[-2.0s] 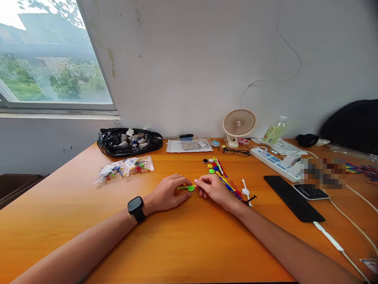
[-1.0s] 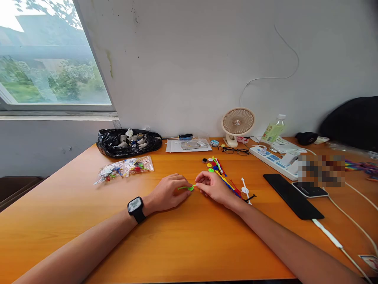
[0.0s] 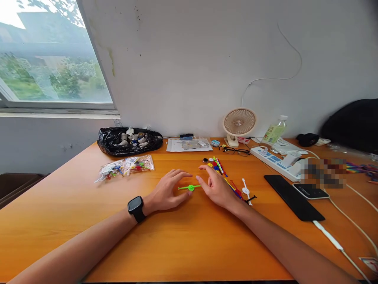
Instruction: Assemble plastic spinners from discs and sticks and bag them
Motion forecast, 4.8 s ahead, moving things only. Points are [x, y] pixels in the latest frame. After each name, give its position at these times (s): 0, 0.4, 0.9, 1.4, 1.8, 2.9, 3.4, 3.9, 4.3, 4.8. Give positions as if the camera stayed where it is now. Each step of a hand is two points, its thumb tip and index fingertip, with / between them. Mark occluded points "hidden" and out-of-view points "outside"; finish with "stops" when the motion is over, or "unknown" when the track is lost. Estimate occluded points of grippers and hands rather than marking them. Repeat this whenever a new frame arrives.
yellow plastic spinner: [227, 183] hidden hidden hidden [229, 191] [230, 205] [200, 215] [185, 194] [184, 192] [183, 189]
blue plastic spinner: [235, 193] [233, 191] [230, 189] [228, 187] [238, 202] [242, 220] [215, 230] [189, 200] [185, 196] [184, 197]
red plastic spinner: [238, 192] [238, 192] [238, 192] [237, 193] [238, 197] [241, 206] [209, 209] [204, 204] [201, 200] [196, 196]
white plastic spinner: [246, 190] [246, 190] [246, 190] [249, 193] [251, 195] [249, 204] [219, 205] hidden hidden hidden
black plastic spinner: [248, 201] [248, 201] [248, 201] [250, 211] [252, 221] [273, 223] [239, 217] [224, 208] [212, 201] [200, 194]
left hand: [191, 193]/[194, 179] [184, 178]/[188, 174] [182, 175]/[186, 174] [182, 175]/[186, 174] [183, 176]/[186, 174] [184, 177]/[188, 175] [189, 183]/[194, 173] [196, 208]/[198, 180] [197, 204]/[198, 177] [195, 207]/[199, 177]
right hand: [197, 177]/[197, 172] [202, 170]/[205, 178] [199, 176]/[201, 183] [230, 195]/[222, 181] [246, 225]/[237, 207] [252, 226]/[236, 211] [225, 233]/[205, 221] [195, 202]/[192, 178] [183, 183]/[183, 165] [193, 171]/[189, 160]

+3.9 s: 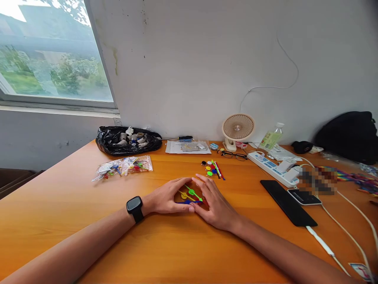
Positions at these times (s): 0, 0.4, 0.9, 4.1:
red plastic spinner: [202, 206] [199, 202] [195, 198] [192, 198]
black plastic spinner: [221, 210] [210, 204] [198, 196] [199, 197]
right hand: [193, 204]/[190, 180] [181, 185]/[182, 167] [192, 173]/[188, 162] [201, 140]/[199, 136]

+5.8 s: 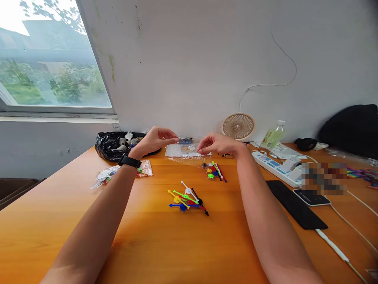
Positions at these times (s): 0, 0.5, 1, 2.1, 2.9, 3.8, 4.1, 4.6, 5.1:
small clear plastic bag: [188, 153] [184, 144] [183, 141] [190, 164] [184, 149] [191, 151] [181, 156] [164, 166] [165, 167]
left hand: [179, 141]/[178, 140] [170, 131]/[170, 132] [172, 132]/[172, 133] [204, 163]/[207, 152] [188, 128]/[184, 131] [186, 137]/[181, 141] [177, 150]/[176, 150] [163, 148]/[168, 153] [164, 151]/[169, 154]
right hand: [199, 155]/[198, 154] [200, 149]/[199, 150] [195, 142]/[193, 135] [192, 150]/[190, 142] [202, 131]/[186, 127] [197, 148]/[177, 140] [187, 150]/[187, 159] [190, 192]/[193, 188] [193, 192]/[193, 189]

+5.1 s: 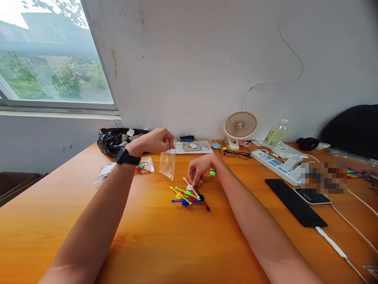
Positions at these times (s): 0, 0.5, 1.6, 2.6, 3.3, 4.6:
white plastic spinner: [190, 187] [190, 187] [190, 187] [189, 171] [191, 129] [193, 151]
black plastic spinner: [201, 197] [196, 168] [174, 169] [170, 164] [174, 163] [179, 165]
small clear plastic bag: [168, 163] [168, 164] [178, 169] [173, 164] [178, 165] [184, 163]
left hand: [167, 147]/[172, 151] [169, 149]/[172, 152] [180, 153]/[183, 158] [171, 148]/[175, 152] [178, 147]/[183, 152] [184, 151]/[188, 155]
right hand: [196, 188]/[195, 186] [201, 158]/[202, 157] [191, 129]/[192, 131] [190, 179]/[197, 174] [200, 124]/[195, 125] [198, 135]/[194, 137]

